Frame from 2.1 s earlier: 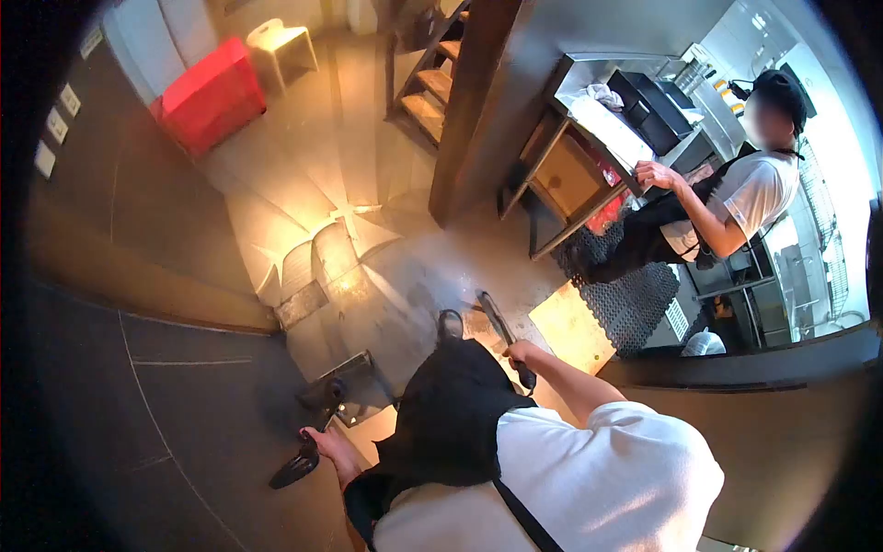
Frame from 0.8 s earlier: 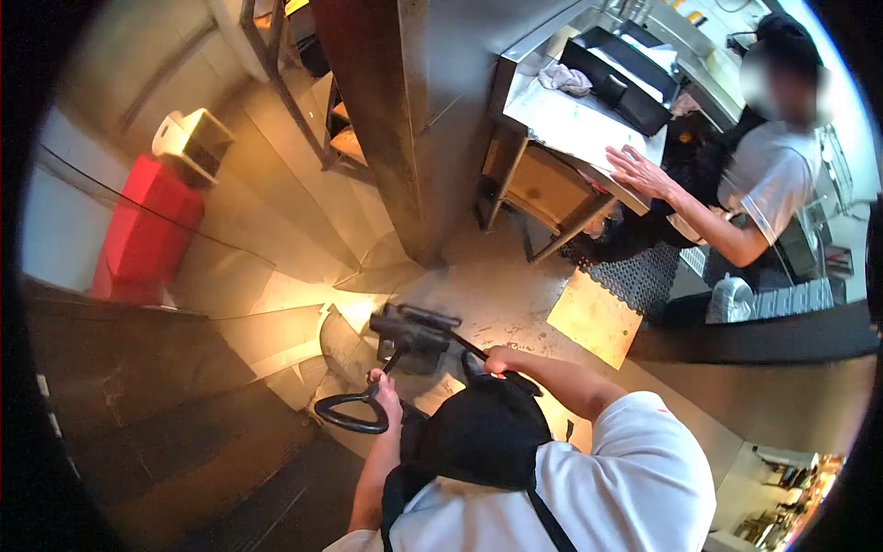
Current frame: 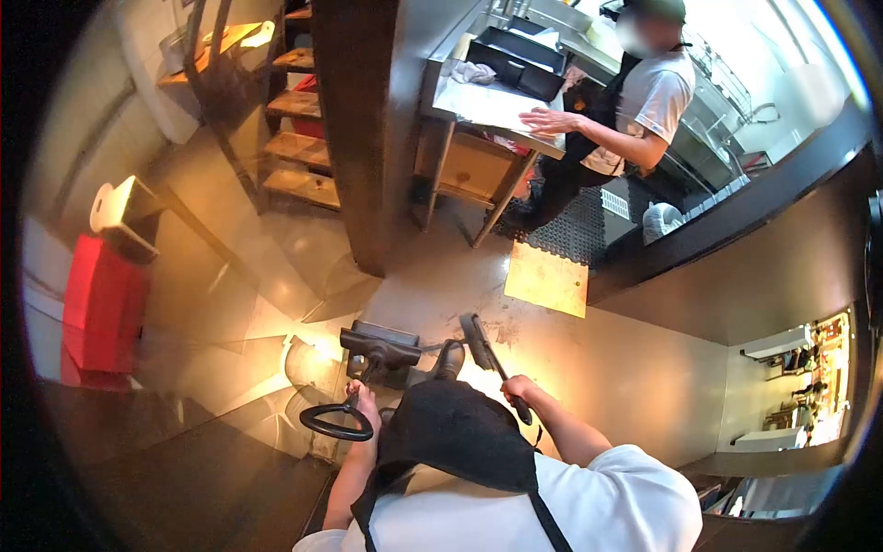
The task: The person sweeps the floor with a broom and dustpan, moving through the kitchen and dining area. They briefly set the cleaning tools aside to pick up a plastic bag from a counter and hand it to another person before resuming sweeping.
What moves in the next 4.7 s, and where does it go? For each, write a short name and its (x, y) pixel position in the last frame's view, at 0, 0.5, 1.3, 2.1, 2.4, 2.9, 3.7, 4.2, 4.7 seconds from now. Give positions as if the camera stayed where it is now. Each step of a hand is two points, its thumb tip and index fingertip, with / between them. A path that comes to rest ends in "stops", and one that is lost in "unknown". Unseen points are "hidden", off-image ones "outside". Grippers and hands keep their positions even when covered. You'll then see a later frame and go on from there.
black broom: (490, 355) (465, 318) (438, 305) (420, 305) (422, 353) (366, 380) (362, 397) (369, 383) (373, 389)
black long-handled dustpan: (377, 356) (372, 352) (379, 321) (373, 326) (360, 352) (322, 414) (310, 425) (317, 419) (319, 415)
left hand: (357, 385)/(357, 387) (323, 405)/(327, 406) (332, 379)/(330, 382) (330, 380)/(328, 382) (320, 405)/(324, 407) (298, 451)/(306, 456) (287, 458)/(294, 461) (289, 457)/(296, 453) (291, 457)/(296, 454)
right hand: (500, 389)/(505, 395) (481, 346)/(487, 351) (466, 325)/(466, 328) (447, 349)/(449, 350) (448, 368)/(444, 366) (401, 398)/(406, 400) (385, 409)/(392, 413) (388, 400)/(397, 405) (393, 404)/(400, 408)

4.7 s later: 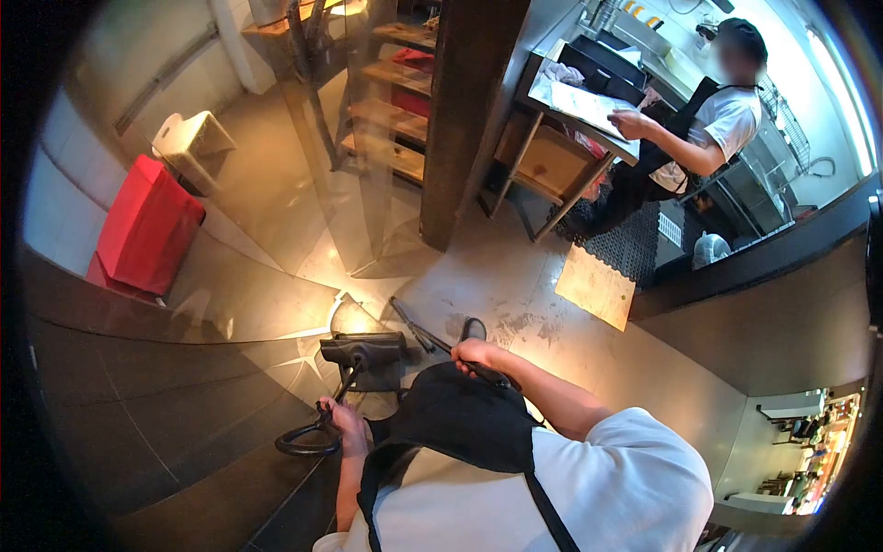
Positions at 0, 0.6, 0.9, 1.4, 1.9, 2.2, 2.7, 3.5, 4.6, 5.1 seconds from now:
black broom: (433, 338) (440, 347) (456, 356) (511, 373) (565, 382) (577, 390) (559, 403) (543, 407) (535, 401) (570, 382)
black long-handled dustpan: (363, 362) (361, 360) (365, 360) (391, 370) (450, 357) (471, 360) (464, 367) (460, 366) (452, 364) (451, 353)
left hand: (324, 397)/(328, 396) (324, 396)/(328, 397) (326, 395)/(327, 395) (340, 390)/(343, 394) (397, 370)/(400, 376) (420, 366)/(420, 373) (425, 365)/(427, 370) (419, 370)/(422, 372) (426, 369)/(426, 372) (441, 357)/(436, 360)
right hand: (450, 356)/(456, 361) (461, 367)/(469, 372) (475, 382)/(479, 386) (534, 394)/(537, 398) (577, 402)/(581, 407) (591, 410)/(595, 413) (574, 424)/(578, 427) (560, 429)/(564, 433) (557, 423)/(557, 428) (576, 407)/(577, 413)

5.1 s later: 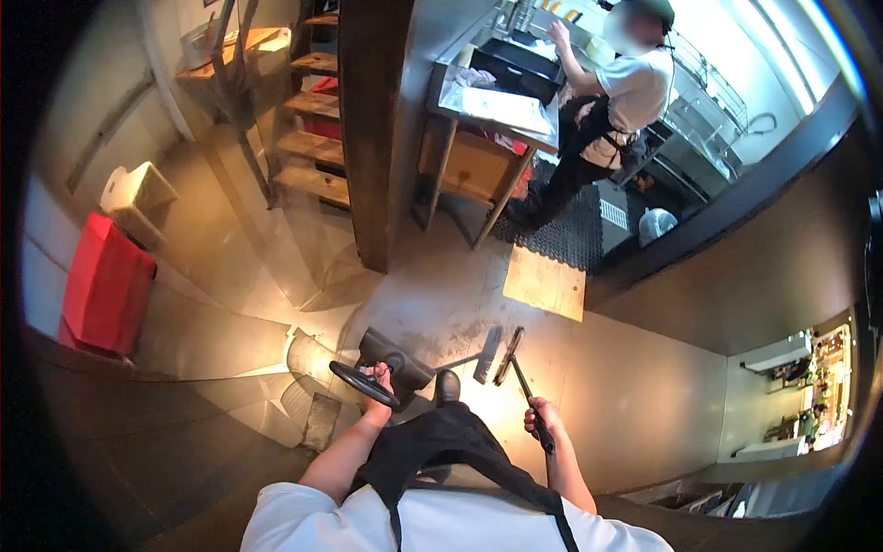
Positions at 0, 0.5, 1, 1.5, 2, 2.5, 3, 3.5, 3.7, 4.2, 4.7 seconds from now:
black broom: (520, 375) (506, 332) (490, 294) (461, 320) (433, 349) (407, 355) (390, 364) (257, 355) (200, 323) (150, 206) (150, 206)
black long-handled dustpan: (393, 366) (410, 350) (407, 349) (389, 358) (365, 373) (343, 364) (315, 378) (264, 386) (233, 367) (165, 297) (150, 287)
left hand: (385, 371)/(380, 374) (387, 356)/(385, 359) (372, 367)/(375, 372) (351, 392)/(354, 395) (340, 394)/(341, 397) (300, 399)/(305, 404) (276, 412)/(279, 411) (209, 385)/(210, 380) (187, 378)/(187, 377) (140, 313)/(146, 314) (135, 295)/(136, 297)
right hand: (532, 399)/(534, 405) (530, 343)/(532, 352) (505, 302)/(510, 311) (485, 320)/(491, 327) (459, 347)/(465, 357) (438, 363)/(440, 373) (408, 370)/(412, 381) (249, 356)/(253, 366) (176, 289)/(180, 307) (156, 158)/(151, 168) (155, 189)/(159, 194)

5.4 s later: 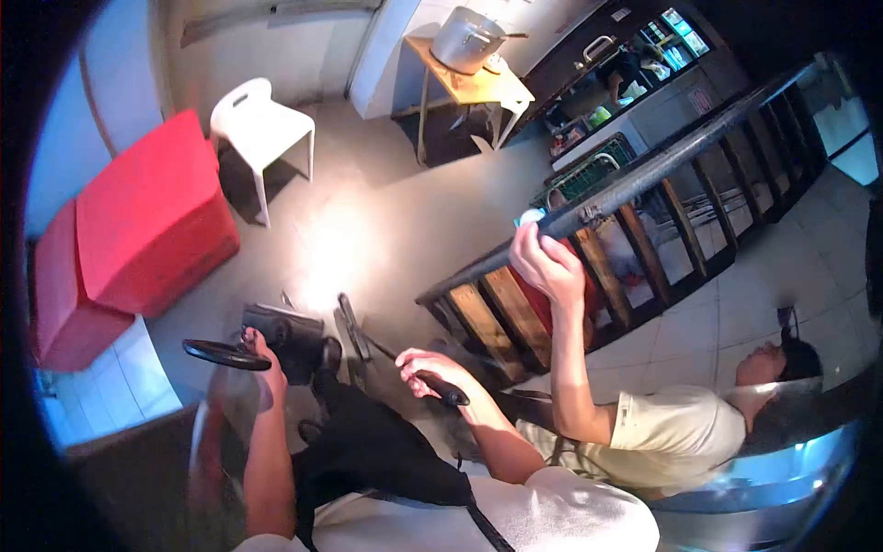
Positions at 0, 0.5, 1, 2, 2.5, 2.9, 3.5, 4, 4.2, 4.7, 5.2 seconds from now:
black broom: (384, 351) (369, 261) (364, 283) (401, 184) (440, 157) (379, 188) (370, 152) (345, 144) (344, 144) (330, 144) (314, 147)
black long-handled dustpan: (283, 341) (298, 254) (286, 238) (322, 154) (362, 143) (356, 139) (318, 145) (305, 152) (313, 142) (306, 165) (294, 175)
left hand: (253, 336)/(254, 332) (254, 234)/(256, 235) (249, 200)/(250, 203) (292, 136)/(291, 143) (321, 133)/(319, 140) (326, 134)/(323, 139) (272, 143)/(272, 153) (257, 162)/(259, 164) (270, 158)/(269, 161) (261, 172)/(260, 179) (260, 177)/(257, 182)
right hand: (409, 370)/(403, 364) (380, 278)/(377, 283) (362, 304)/(354, 306) (389, 210)/(390, 214) (425, 173)/(429, 178) (384, 207)/(381, 212) (363, 173)/(362, 171) (347, 162)/(344, 157) (342, 159)/(340, 157) (317, 156)/(316, 159) (297, 155)/(292, 159)

